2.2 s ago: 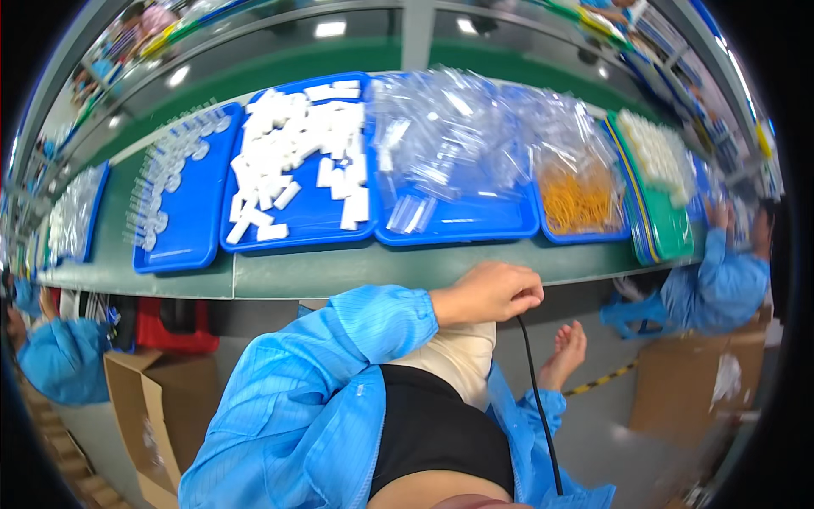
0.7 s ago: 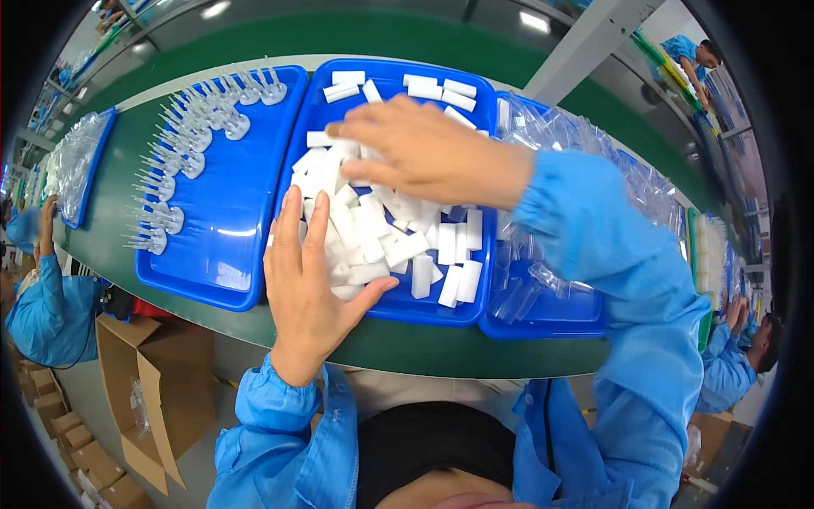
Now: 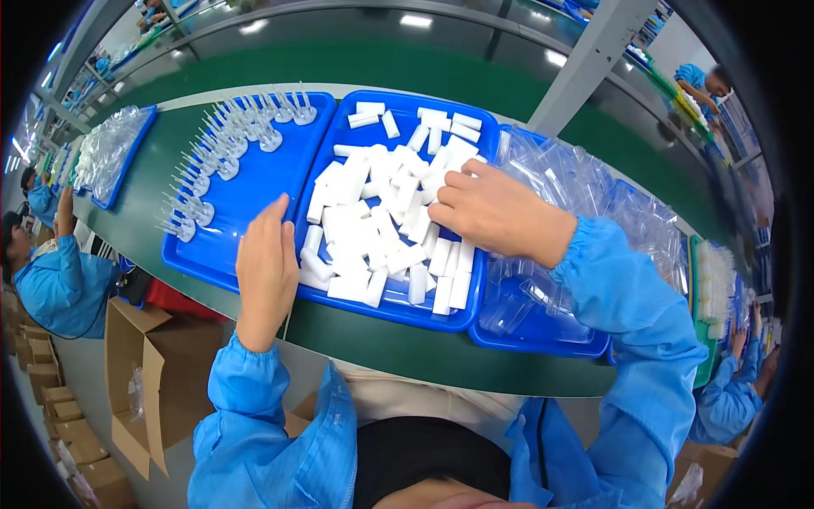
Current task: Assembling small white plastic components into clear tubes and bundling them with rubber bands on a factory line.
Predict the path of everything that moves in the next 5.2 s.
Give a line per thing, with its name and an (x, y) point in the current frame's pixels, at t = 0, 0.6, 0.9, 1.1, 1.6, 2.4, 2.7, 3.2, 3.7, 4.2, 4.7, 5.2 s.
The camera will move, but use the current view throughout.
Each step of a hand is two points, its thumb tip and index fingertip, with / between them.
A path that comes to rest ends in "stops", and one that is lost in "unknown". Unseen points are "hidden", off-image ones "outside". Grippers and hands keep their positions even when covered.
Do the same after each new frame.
clear plastic pronged holder: (268, 137) (268, 137) (269, 145) (269, 151) (269, 166) (411, 274) (465, 342) (481, 352) (443, 342) (377, 299) (383, 296) (439, 298)
pair of white foam pieces: hidden hidden hidden hidden hidden (437, 171) (523, 279) (510, 340) (459, 349) (387, 290) (393, 287) (443, 285)
pair of white foam pieces: hidden hidden hidden hidden hidden hidden hidden hidden hidden hidden (437, 236) (473, 284)
left hand: (289, 226)/(282, 194) (270, 218)/(279, 197) (284, 149)/(286, 144) (272, 147)/(276, 133) (268, 178)/(272, 162) (406, 299)/(414, 284) (447, 362)/(466, 355) (460, 366)/(486, 361) (433, 361)/(438, 358) (377, 317)/(376, 308) (380, 317)/(383, 310) (424, 320)/(444, 311)
right hand: (458, 221)/(450, 217) (541, 320)/(540, 297) (540, 327)/(545, 308) (543, 330)/(545, 314) (552, 321)/(556, 306) (448, 188)/(430, 158) (524, 284)/(521, 251) (525, 332)/(519, 314) (487, 338)/(470, 321) (420, 255)/(412, 245) (448, 248)/(432, 224) (495, 279)/(482, 262)

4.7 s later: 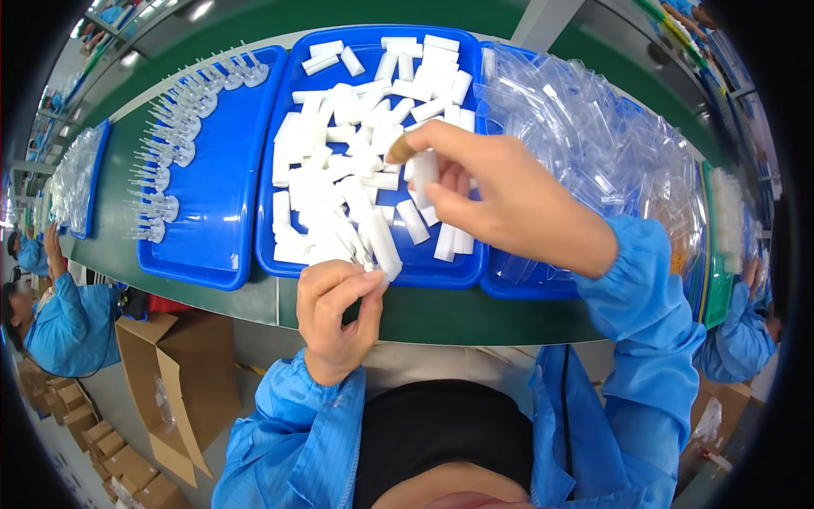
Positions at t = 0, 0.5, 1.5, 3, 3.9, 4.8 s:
clear plastic pronged holder: (373, 258) (437, 251) (453, 248) (453, 264) (367, 228) (383, 235)
pair of white foam pieces: (383, 246) (441, 233) hidden hidden hidden hidden
pair of white foam pieces: (424, 177) (477, 229) (480, 240) (466, 260) hidden hidden
left hand: (375, 281)/(375, 276) (426, 277)/(446, 266) (437, 274)/(459, 259) (439, 285)/(452, 272) (359, 250)/(352, 239) (385, 268)/(393, 254)
right hand: (440, 189)/(415, 164) (503, 220)/(483, 201) (498, 249)/(484, 219) (493, 243)/(465, 242) (431, 210)/(419, 200) (474, 209)/(460, 183)

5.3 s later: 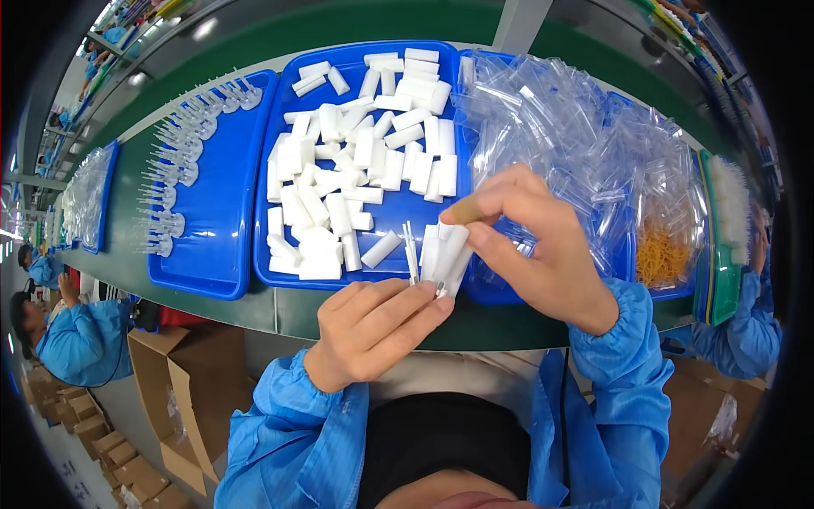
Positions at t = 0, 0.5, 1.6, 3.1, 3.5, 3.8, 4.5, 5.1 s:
clear plastic pronged holder: (432, 274) (384, 284) (374, 255) (300, 243) (316, 239) (403, 269) (429, 249) (466, 271)
pair of white foam pieces: (452, 255) (392, 286) hidden hidden hidden hidden hidden hidden
pair of white foam pieces: hidden hidden hidden hidden hidden (422, 173) (461, 235) (472, 261)
left hand: (425, 312)/(444, 297) (383, 297)/(366, 293) (368, 290)/(380, 276) (306, 265)/(283, 260) (324, 261)/(311, 255) (389, 307)/(403, 294) (413, 282)/(440, 272) (436, 299)/(452, 290)
right hand: (482, 232)/(463, 218) (411, 276)/(375, 253) (431, 187)/(419, 162) (378, 199)/(367, 188) (389, 209)/(369, 187) (436, 175)/(424, 151) (485, 258)/(467, 247) (490, 263)/(485, 243)

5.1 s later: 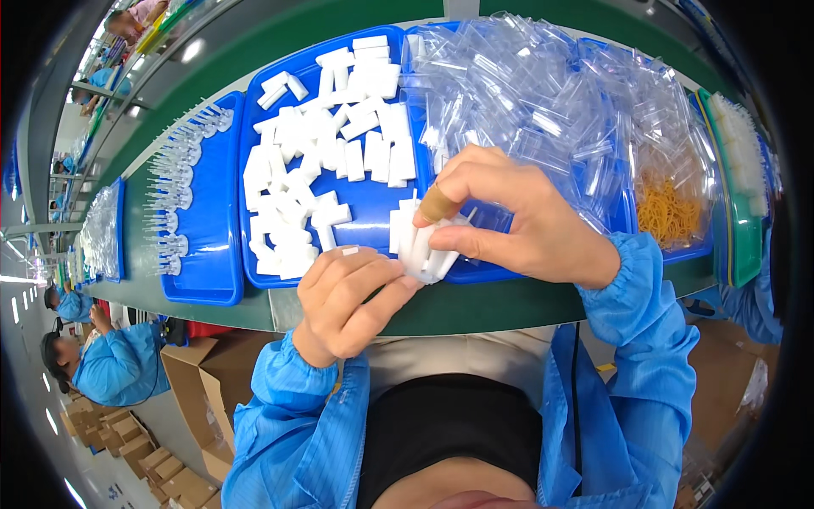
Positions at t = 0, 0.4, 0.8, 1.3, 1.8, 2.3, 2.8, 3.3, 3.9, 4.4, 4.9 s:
clear plastic pronged holder: (424, 257) (435, 254) (432, 235) (435, 242) (451, 246) (454, 247) (446, 247) (460, 254) (467, 249) (487, 263) (472, 261)
clear plastic tube: hidden hidden hidden (544, 241) (512, 223) (497, 229) (506, 220) (508, 241) (507, 244) (512, 269) (486, 273)
left hand: (406, 287)/(413, 277) (451, 296)/(429, 245) (435, 257)/(420, 223) (439, 269)/(423, 232) (452, 270)/(440, 237) (452, 268)/(447, 240) (449, 263)/(439, 234) (456, 268)/(449, 243) (468, 272)/(472, 237) (471, 300)/(468, 276) (470, 301)/(470, 254)
right hand: (443, 246)/(433, 226) (458, 261)/(465, 238) (555, 213)/(552, 192) (550, 248)/(545, 226) (516, 229)/(534, 181) (496, 240)/(524, 192) (501, 236)/(534, 194) (495, 256)/(538, 216) (509, 250)/(526, 212) (511, 278)/(524, 232) (510, 290)/(515, 245)

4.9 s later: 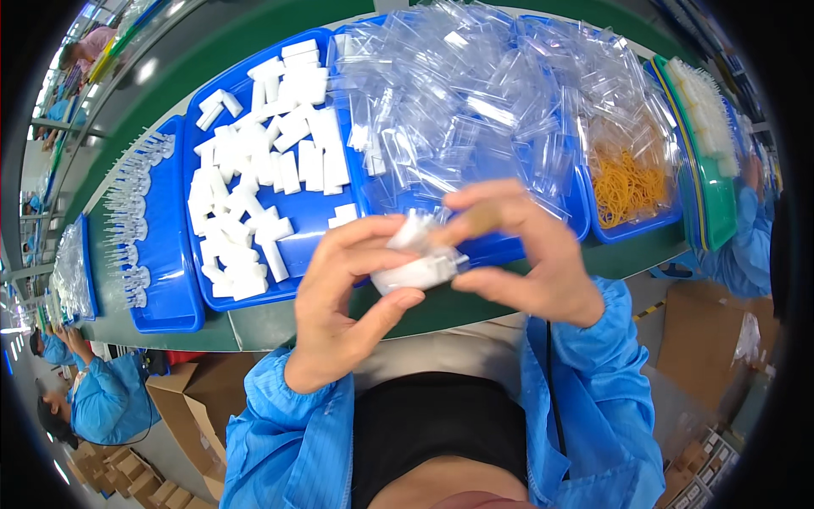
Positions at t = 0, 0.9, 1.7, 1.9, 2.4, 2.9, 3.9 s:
clear plastic pronged holder: (416, 258) (421, 252) (415, 255) (421, 255) (436, 250) (433, 258) (419, 253)
clear plastic tube: hidden (502, 192) (466, 254) (471, 245) (482, 225) (445, 260) hidden
left hand: (420, 300)/(413, 253) (419, 278)/(408, 247) (418, 270)/(411, 250) (421, 273)/(419, 250) (418, 286)/(409, 246) (424, 302)/(407, 250) (418, 282)/(407, 250)
right hand: (459, 285)/(458, 238) (499, 203)/(509, 149) (452, 265)/(494, 226) (460, 261)/(491, 214) (488, 226)/(503, 198) (466, 282)/(470, 240) (517, 228)/(508, 179)

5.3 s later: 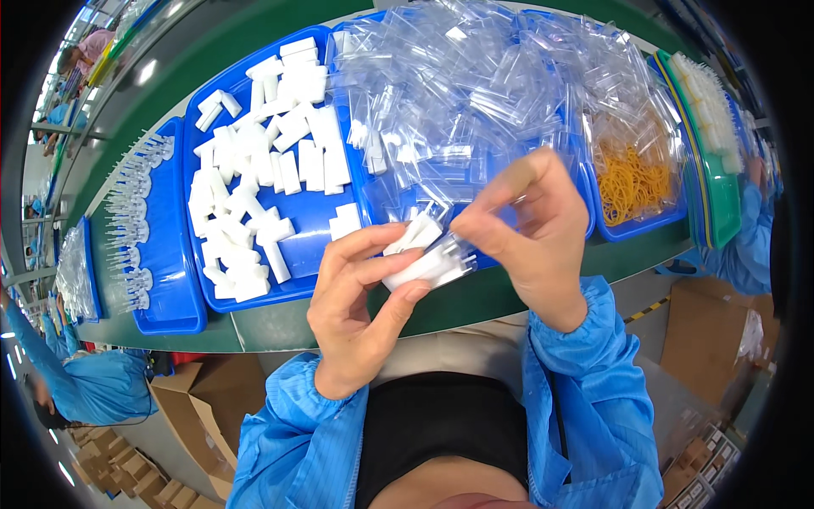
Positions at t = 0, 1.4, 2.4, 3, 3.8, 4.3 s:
clear plastic tube: (455, 242) (463, 252) (454, 270) hidden hidden hidden
clear plastic tube: hidden hidden hidden hidden (521, 202) (467, 223)
left hand: (425, 284)/(413, 252) (425, 272)/(420, 246) (424, 300)/(403, 259) (429, 288)/(429, 255) (431, 289)/(422, 256) (433, 285)/(421, 251)
right hand: (452, 226)/(496, 193) (446, 260)/(460, 234) (468, 285)/(485, 238) (451, 288)/(455, 259) (526, 217)/(518, 168) (482, 231)/(480, 173)

